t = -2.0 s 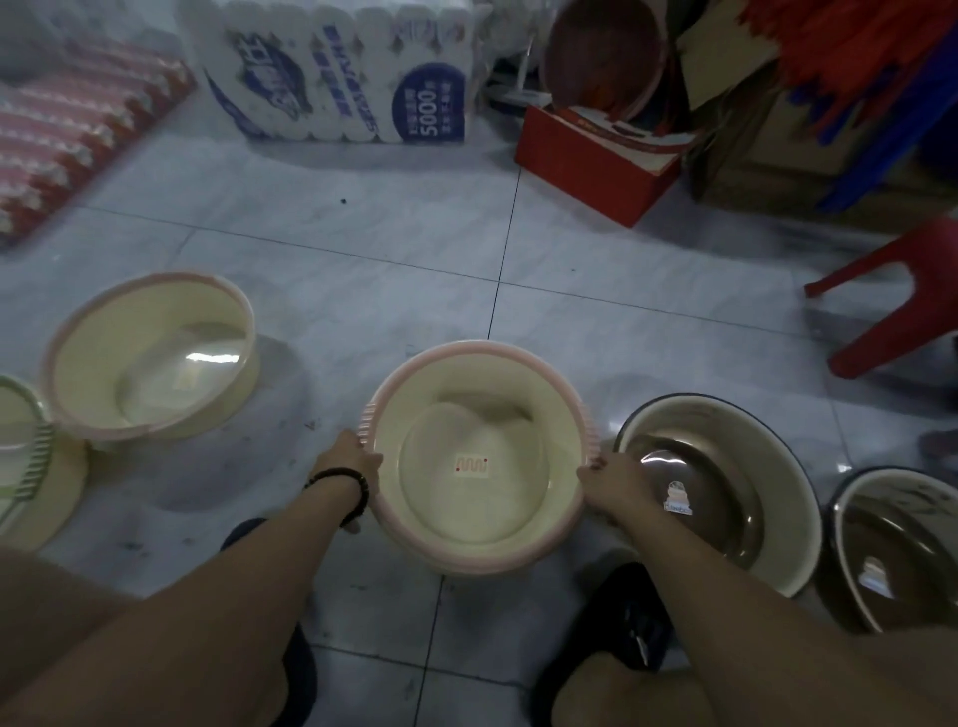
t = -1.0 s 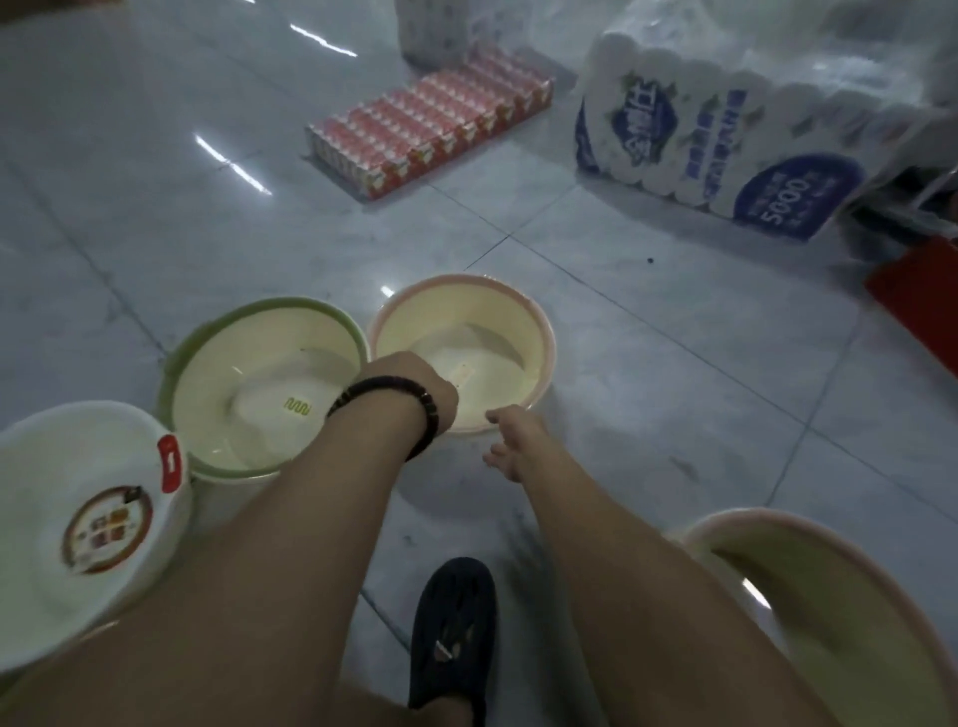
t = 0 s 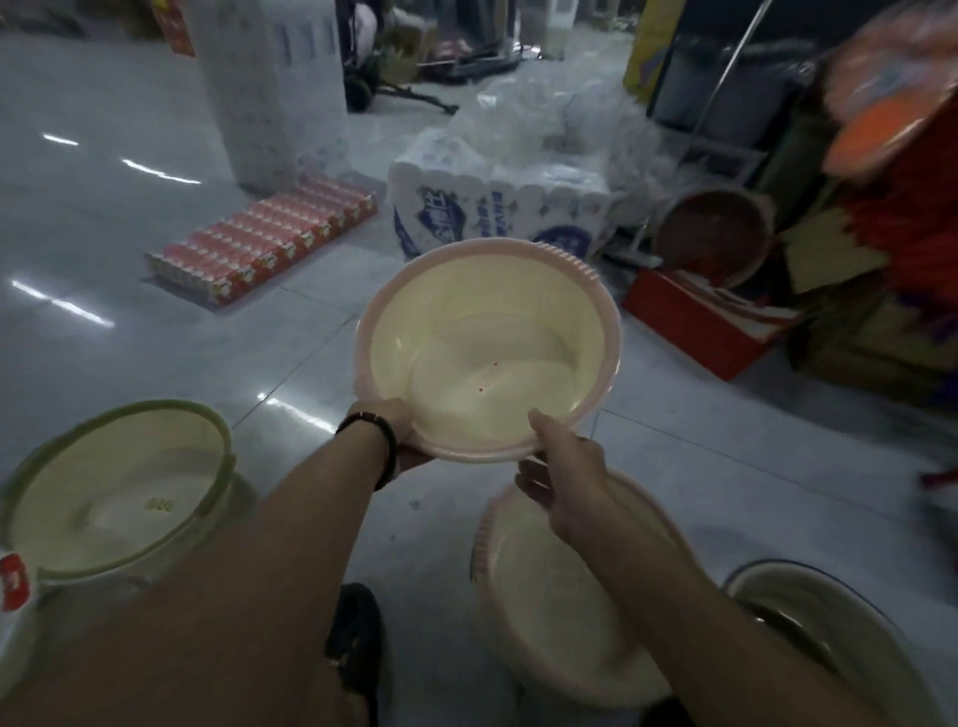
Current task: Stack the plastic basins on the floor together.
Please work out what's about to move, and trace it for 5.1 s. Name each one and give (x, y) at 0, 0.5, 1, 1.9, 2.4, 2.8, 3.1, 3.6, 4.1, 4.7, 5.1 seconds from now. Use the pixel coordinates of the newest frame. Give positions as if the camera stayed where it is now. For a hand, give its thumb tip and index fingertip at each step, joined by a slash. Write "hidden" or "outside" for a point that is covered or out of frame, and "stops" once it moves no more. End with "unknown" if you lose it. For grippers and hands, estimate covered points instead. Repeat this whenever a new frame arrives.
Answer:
cream basin with pink rim: (488, 349) (591, 524) (583, 570) (570, 509) (570, 509) (570, 509) (570, 509) (570, 509) (570, 509) hidden hidden
cream basin with green rim: (120, 492) (120, 492) (120, 492) (120, 492) (120, 492) (138, 475) (201, 430) (516, 429) (633, 549) (606, 570) (596, 568)
left hand: (413, 427)/(408, 404) (505, 489)/(494, 486) (488, 537)/(488, 534) (208, 428)/(200, 434) (34, 545)/(39, 551) (39, 570)/(45, 575) (39, 514)/(31, 531) (374, 396)/(350, 362) (509, 511)/(493, 479) (489, 534)/(481, 506) (522, 483)/(501, 457)
right hand: (527, 416)/(535, 432) (740, 556)/(754, 537) (705, 608)/(708, 585) (308, 528)/(306, 532) (179, 508)/(202, 507) (203, 479)/(210, 477) (303, 433)/(295, 434) (649, 423)/(640, 427) (745, 571)/(739, 577) (703, 622)/(700, 624) (674, 569)/(708, 554)

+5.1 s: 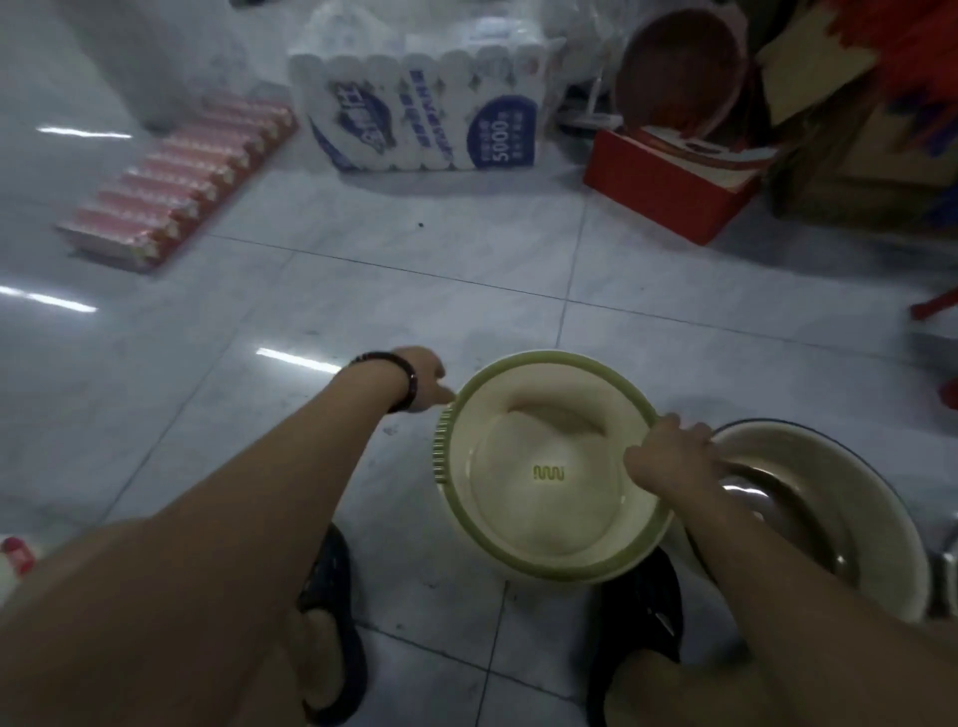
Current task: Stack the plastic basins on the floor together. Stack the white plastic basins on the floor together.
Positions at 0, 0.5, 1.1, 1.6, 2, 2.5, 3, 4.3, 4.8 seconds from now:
cream basin with green rim: (551, 466) (564, 611) (564, 611) (564, 611) (564, 611) (564, 611) (564, 611) hidden hidden
cream basin with green rim: outside outside outside (171, 718) (67, 496) (432, 275) (572, 428) (561, 514) hidden
left hand: (460, 396)/(442, 372) outside outside outside outside (206, 296)/(198, 285) (441, 439)/(443, 434) (339, 459)/(347, 451) outside
right hand: (635, 454)/(672, 433) outside outside (99, 692)/(150, 647) (137, 467)/(235, 425) (610, 288)/(612, 246) (698, 439)/(697, 436) (398, 409)/(400, 424) outside

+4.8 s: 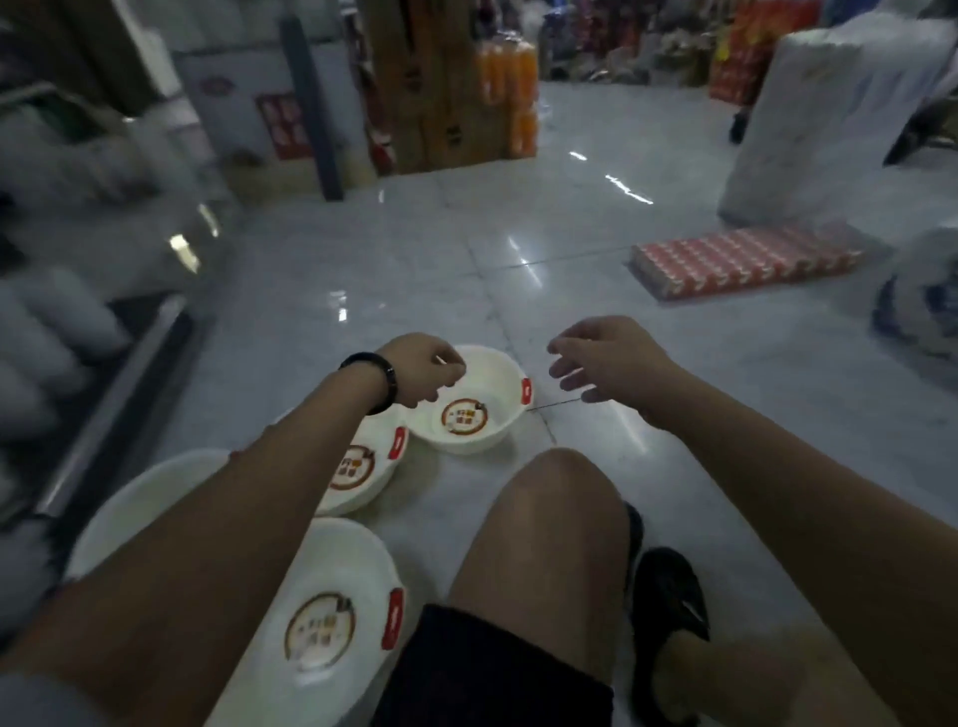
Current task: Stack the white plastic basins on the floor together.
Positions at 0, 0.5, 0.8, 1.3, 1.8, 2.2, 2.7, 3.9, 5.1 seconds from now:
white basin with red handles: (314, 622) (314, 622) (314, 627) (307, 612) (317, 384) (470, 303) (481, 369) (558, 482) (552, 464)
left hand: (462, 366)/(461, 371) (222, 560)/(218, 574) (208, 619)/(190, 614) (217, 618)/(201, 608) (213, 422)/(201, 405) (383, 293)/(372, 291) (440, 389)/(416, 381) (497, 483)/(475, 446) (444, 436)/(432, 443)
right hand: (562, 346)/(554, 360) (302, 545)/(320, 545) (327, 566)/(334, 575) (302, 556)/(331, 564) (396, 343)/(432, 342) (550, 317)/(558, 319) (527, 379)/(536, 385) (631, 495)/(661, 494) (517, 422)/(520, 423)

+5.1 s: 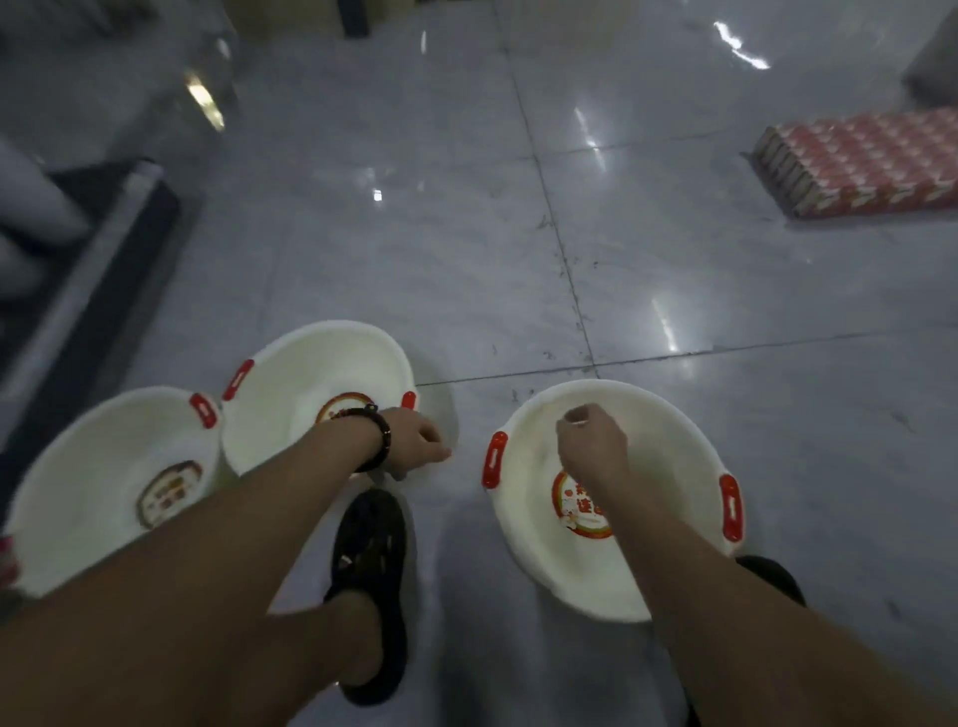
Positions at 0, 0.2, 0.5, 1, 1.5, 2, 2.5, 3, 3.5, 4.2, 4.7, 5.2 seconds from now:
white basin with red handles: (317, 390) (317, 390) (317, 390) (330, 398) (451, 357) (620, 442) (601, 499) (598, 503) (600, 494) (642, 473) stops
white basin with red handles: (117, 483) (117, 483) (117, 483) (117, 483) (117, 483) (117, 483) (117, 483) (117, 483) (117, 483) (117, 483) (117, 483) (204, 479)
left hand: (451, 448)/(435, 448) (319, 435)/(312, 435) (275, 445)/(269, 455) (252, 455)/(245, 467) (290, 396)/(226, 384) (506, 436)/(486, 433) (513, 476)/(500, 465) (517, 473)/(507, 449) (520, 481)/(497, 432) (74, 464)/(96, 459) outside/(6, 468) (36, 438)/(41, 458)
right hand: (565, 422)/(569, 420) (441, 434)/(432, 435) (396, 446)/(399, 444) (367, 405)/(375, 405) (529, 366)/(539, 341) (774, 466)/(795, 455) (725, 534)/(738, 538) (731, 529)/(740, 522) (711, 509)/(736, 504) (236, 501)/(243, 506) (174, 509)/(216, 496) (212, 469)/(243, 458)

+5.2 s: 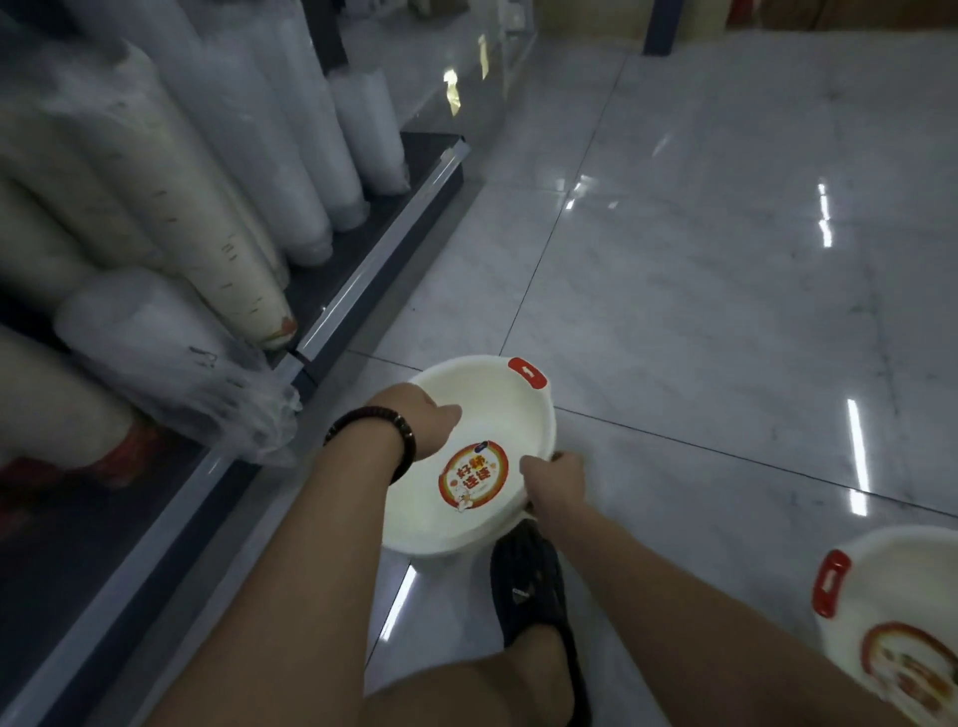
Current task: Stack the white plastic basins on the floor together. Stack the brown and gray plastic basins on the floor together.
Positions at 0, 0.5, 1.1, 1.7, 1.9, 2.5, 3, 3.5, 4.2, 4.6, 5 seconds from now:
white basin with red handles: (464, 456) (710, 359) outside (935, 694) (937, 695) outside outside outside hidden hidden hidden
left hand: (453, 401)/(430, 413) (613, 416)/(565, 385) outside/(954, 485) (874, 624)/(841, 552) (885, 579)/(857, 547) (867, 589)/(837, 559) outside unknown
right hand: (517, 465)/(535, 463) outside outside outside outside outside outside unknown

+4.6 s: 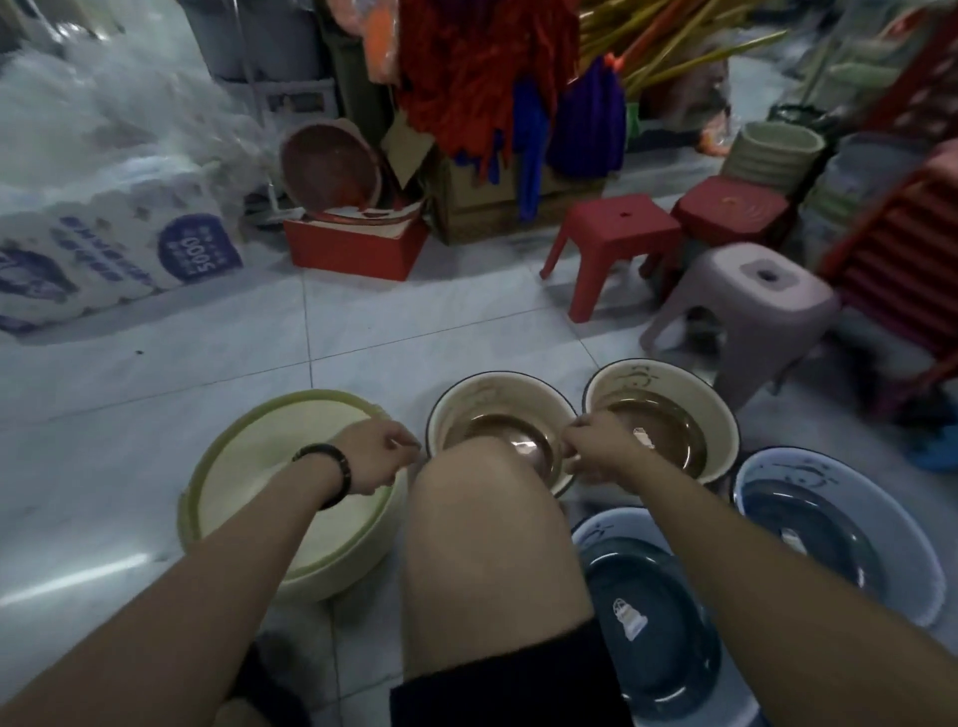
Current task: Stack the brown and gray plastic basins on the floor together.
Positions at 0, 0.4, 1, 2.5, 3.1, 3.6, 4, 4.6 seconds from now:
brown basin with cream interior: (504, 427) (504, 427) (497, 449) hidden hidden hidden hidden hidden
brown basin with cream interior: (662, 420) (662, 420) (653, 418) (507, 450) (503, 461) (509, 451) (502, 446) (502, 446)
blue-gray plastic basin: (656, 622) (656, 622) (656, 622) (656, 622) (656, 622) (656, 622) (648, 620) (662, 506)
left hand: (421, 445)/(420, 452) (481, 490)/(472, 468) (503, 512)/(489, 506) (460, 468)/(434, 438) (444, 472)/(424, 452) (523, 508)/(501, 530) (541, 513)/(529, 519) (515, 482)/(502, 507)
right hand: (573, 445)/(566, 453) (592, 468)/(591, 470) (662, 455)/(651, 457) (544, 500)/(554, 513) (546, 523)/(548, 530) (672, 696)/(670, 707) (688, 706)/(702, 726) (696, 588)/(691, 589)

